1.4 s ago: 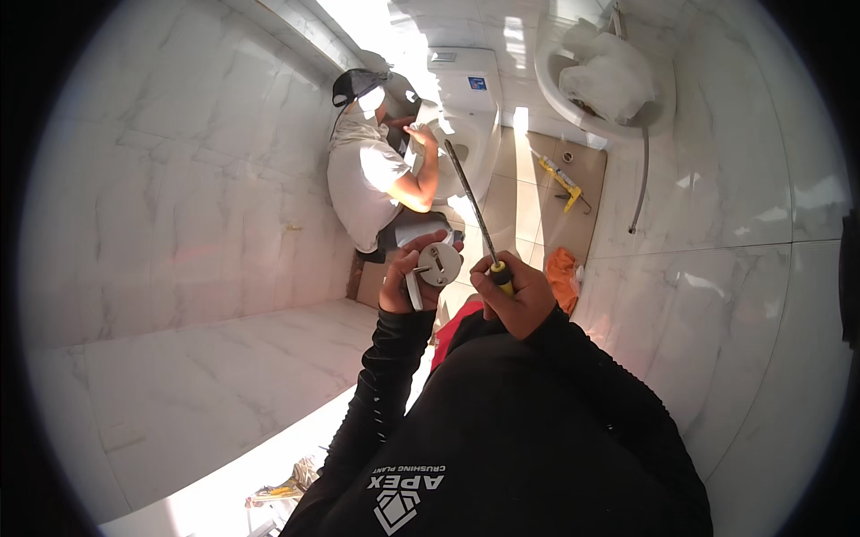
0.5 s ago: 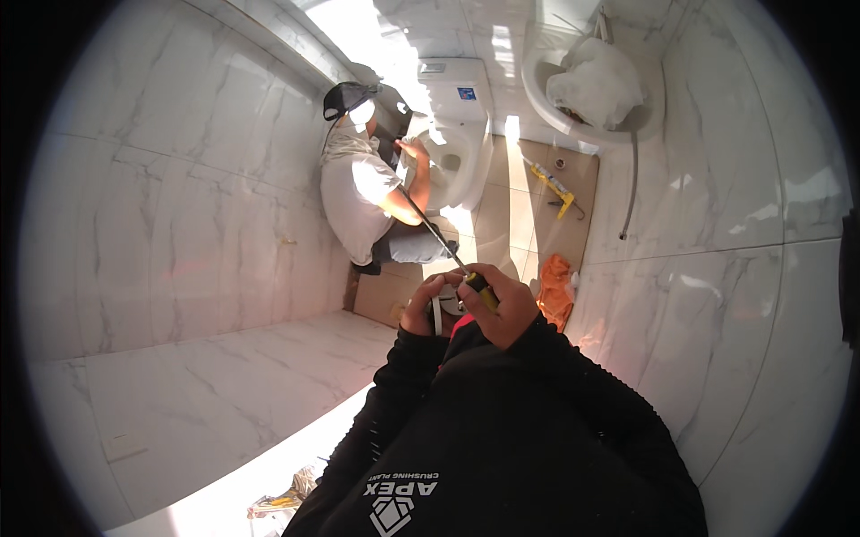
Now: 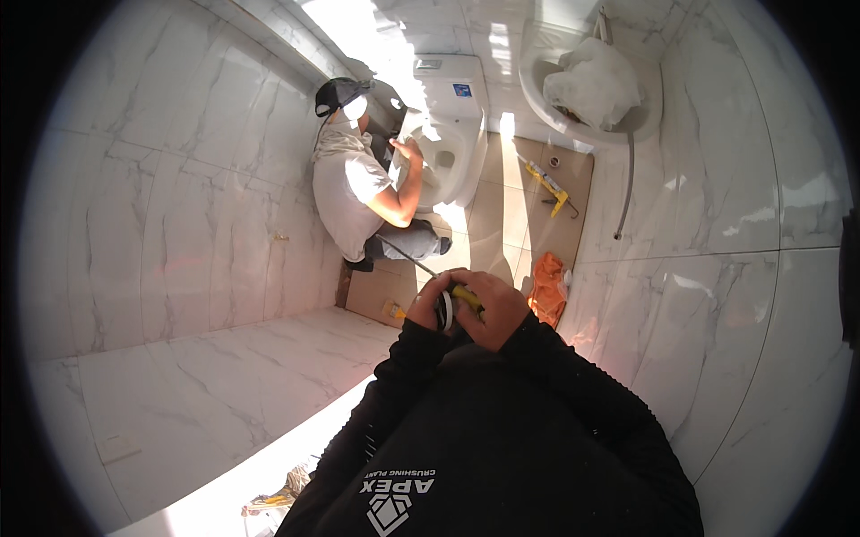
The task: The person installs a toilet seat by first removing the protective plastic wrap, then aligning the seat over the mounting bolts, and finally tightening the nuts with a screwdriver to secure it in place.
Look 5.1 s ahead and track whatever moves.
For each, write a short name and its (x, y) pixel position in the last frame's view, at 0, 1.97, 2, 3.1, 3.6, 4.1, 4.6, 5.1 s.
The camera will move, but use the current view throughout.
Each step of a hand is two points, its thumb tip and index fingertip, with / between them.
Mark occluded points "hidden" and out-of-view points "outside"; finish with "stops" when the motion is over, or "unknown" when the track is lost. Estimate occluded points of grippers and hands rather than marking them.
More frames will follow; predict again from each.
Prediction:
yellow and black screwdriver: (434, 275) (376, 259) (379, 256) (427, 271) (425, 261) (431, 255) (429, 246) (429, 236)
round white hinge mount: hidden (409, 239) (411, 233) (463, 127) stops
round white hinge mount: (445, 310) (402, 275) (404, 272) hidden hidden hidden hidden hidden
left hand: (439, 277)/(462, 275) (395, 254)/(408, 250) (398, 251)/(408, 245) (437, 258)/(441, 264) (439, 249)/(438, 253) (446, 243)/(448, 248) (445, 233)/(449, 240) (444, 227)/(449, 229)
right hand: (459, 304)/(457, 274) (409, 259)/(412, 232) (408, 256)/(413, 229) (459, 135)/(458, 127) (462, 134)/(463, 129) (462, 136)/(463, 124) (454, 138)/(468, 128) (460, 134)/(476, 126)

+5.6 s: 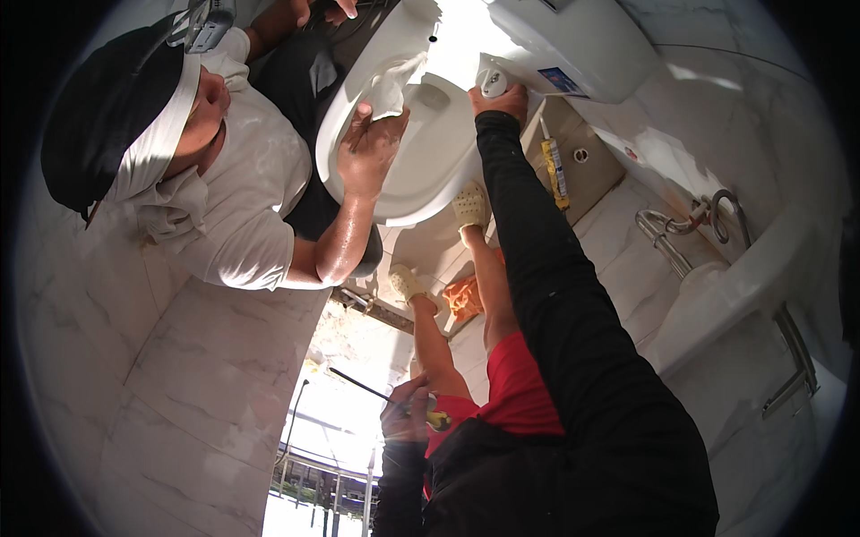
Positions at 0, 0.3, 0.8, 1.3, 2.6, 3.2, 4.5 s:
yellow and black screwdriver: (395, 403) (403, 403) (403, 400) (400, 398) (395, 376) (397, 384) (404, 392)
round white hinge mount: (493, 82) (493, 81) (494, 74) (492, 75) (473, 77) stops
round white hinge mount: hidden hidden hidden hidden (425, 363) (438, 84) (396, 52)
left hand: (421, 392)/(420, 378) (428, 390)/(427, 376) (430, 385)/(427, 372) (428, 385)/(429, 371) (402, 372)/(410, 367) (412, 385)/(420, 387) (417, 394)/(429, 394)
right hand: (472, 89)/(504, 88) (471, 83)/(506, 85) (475, 76)/(512, 79) (471, 80)/(503, 74) (431, 357)/(433, 337) (442, 84)/(451, 82) (390, 60)/(404, 39)

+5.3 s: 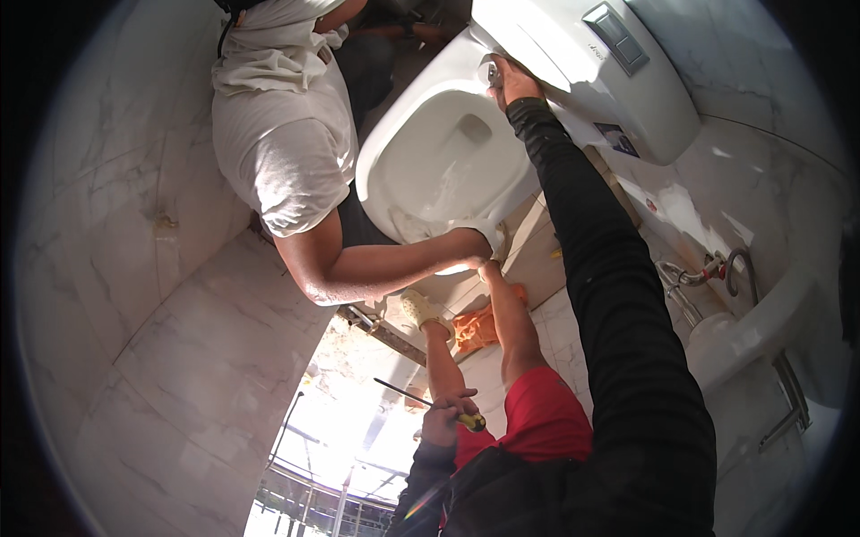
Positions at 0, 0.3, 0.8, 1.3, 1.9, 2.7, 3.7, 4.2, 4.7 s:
yellow and black screwdriver: (435, 407) (437, 405) (440, 403) (392, 391) (351, 454) (345, 413) (320, 452) (266, 536) outside
plastic-wrapped white toilet seat: hidden hidden hidden hidden hidden (199, 467) (197, 491) (281, 492) (307, 528)
left hand: (448, 411)/(461, 409) (452, 412)/(464, 407) (455, 409)/(472, 402) (400, 385)/(415, 378) (362, 465)/(366, 445) (326, 477)/(331, 464) (208, 490)/(204, 479) (325, 525)/(318, 516) (310, 513)/(305, 500)
right hand: (490, 86)/(492, 56) (487, 87)/(489, 57) (484, 100)/(502, 71) (515, 317)/(522, 309) (382, 460)/(374, 443) (359, 421)/(349, 408) (327, 462)/(333, 454) (278, 535)/(277, 527) outside

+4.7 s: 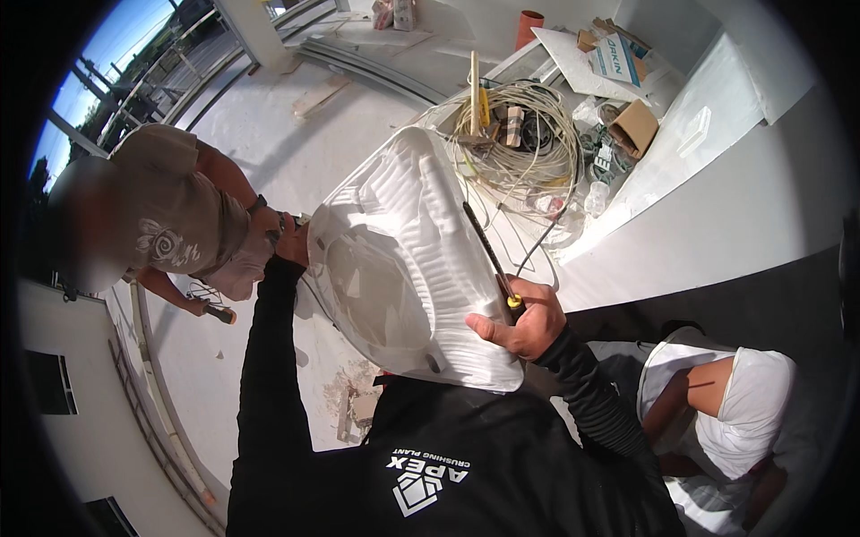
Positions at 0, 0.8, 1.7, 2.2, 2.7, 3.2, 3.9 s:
yellow and black screwdriver: (500, 271) (478, 248) (433, 239) (445, 235) (442, 351) (428, 344) (425, 337)
plastic-wrapped white toilet seat: (403, 268) (420, 260) (409, 265) (413, 263) (390, 274) (377, 279) (386, 281)
left hand: (288, 213)/(323, 215) (374, 157)/(391, 166) (352, 159)/(364, 165) (350, 153)/(365, 162) (319, 192)/(336, 193) (300, 203)/(317, 205) (308, 203)/(320, 208)
right hand: (467, 325)/(492, 296) (563, 308)/(494, 237) (519, 313)/(440, 228) (494, 280)/(467, 219) (484, 419)/(451, 334) (486, 398)/(431, 340) (473, 374)/(449, 333)

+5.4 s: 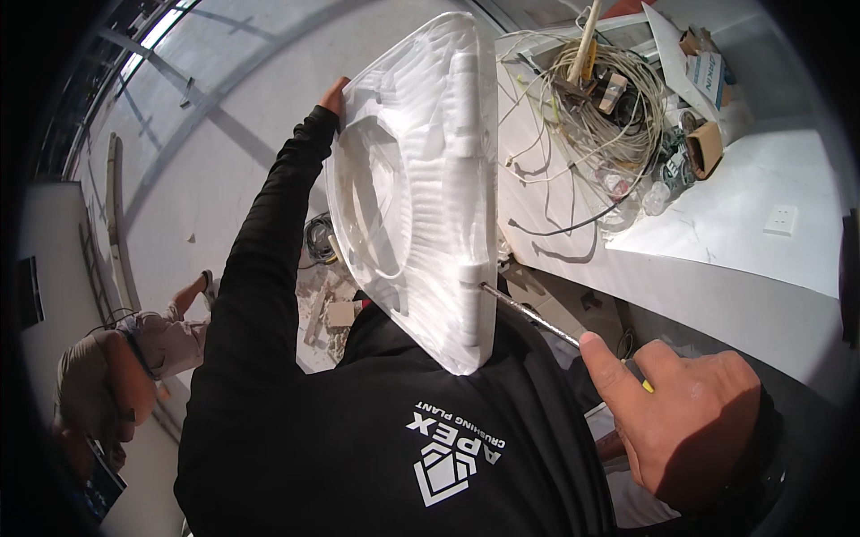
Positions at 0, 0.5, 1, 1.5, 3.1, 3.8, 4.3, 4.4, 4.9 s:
yellow and black screwdriver: (575, 344) (640, 227) (616, 144) (588, 286) (491, 251) (486, 270) (520, 348) (529, 361) (540, 416)
plastic-wrapped white toilet seat: (414, 191) (421, 190) (418, 189) (352, 186) (409, 85) (449, 122) (461, 208) (470, 241) (498, 375)
left hand: (341, 79)/(356, 83) (346, 81)/(362, 88) (354, 76)/(368, 87) (359, 120)/(369, 128) (445, 70)/(430, 83) (489, 130)/(470, 135) (513, 222)/(495, 213) (523, 252)/(506, 239) (546, 372)/(539, 349)
right hand: (616, 405)/(599, 342) (721, 319)/(695, 248) (697, 191)/(642, 133) (588, 314)/(581, 304) (470, 235)/(460, 238) (475, 251)/(465, 253) (527, 329)/(509, 322) (535, 346)/(517, 339) (538, 424)/(516, 415)

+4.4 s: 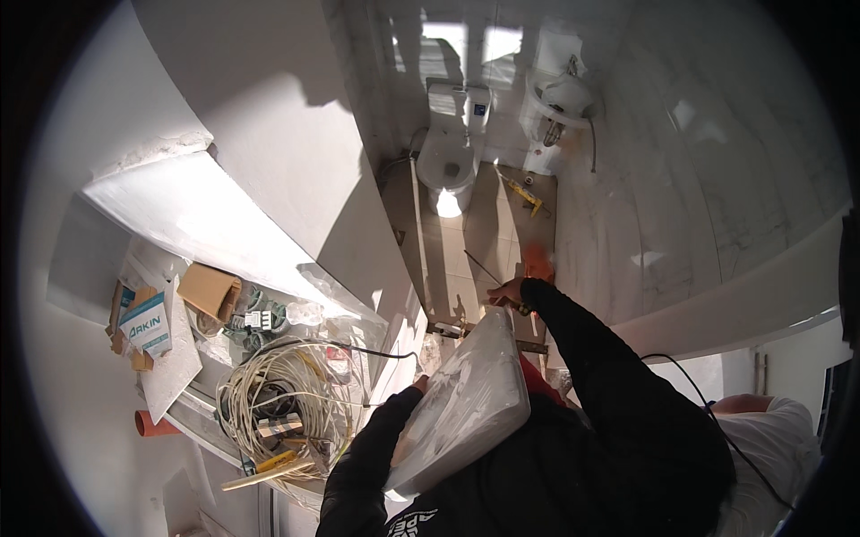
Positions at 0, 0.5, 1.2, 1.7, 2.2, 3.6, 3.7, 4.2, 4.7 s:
yellow and black screwdriver: (497, 282) (519, 219) (523, 90) (478, 110) (497, 147) (496, 129) stops
plastic-wrapped white toilet seat: (464, 400) (524, 285) (460, 94) (421, 103) (462, 120) (464, 109) (464, 108) (460, 112) (474, 118)
left hand: (436, 365)/(436, 375) (485, 244)/(474, 264) (421, 100)/(431, 112) (380, 112)/(382, 128) (427, 133)/(423, 129) (437, 106)/(433, 105) (438, 107)/(433, 105) (429, 101)/(425, 100) (455, 215)/(457, 218)
right hand: (484, 292)/(491, 305) (527, 217)/(534, 235) (515, 100)/(514, 106) (464, 119)/(467, 116) (486, 146)/(492, 145) (489, 115)/(495, 116) (489, 115)/(495, 115) (489, 111)/(493, 114) (494, 110)/(497, 114)

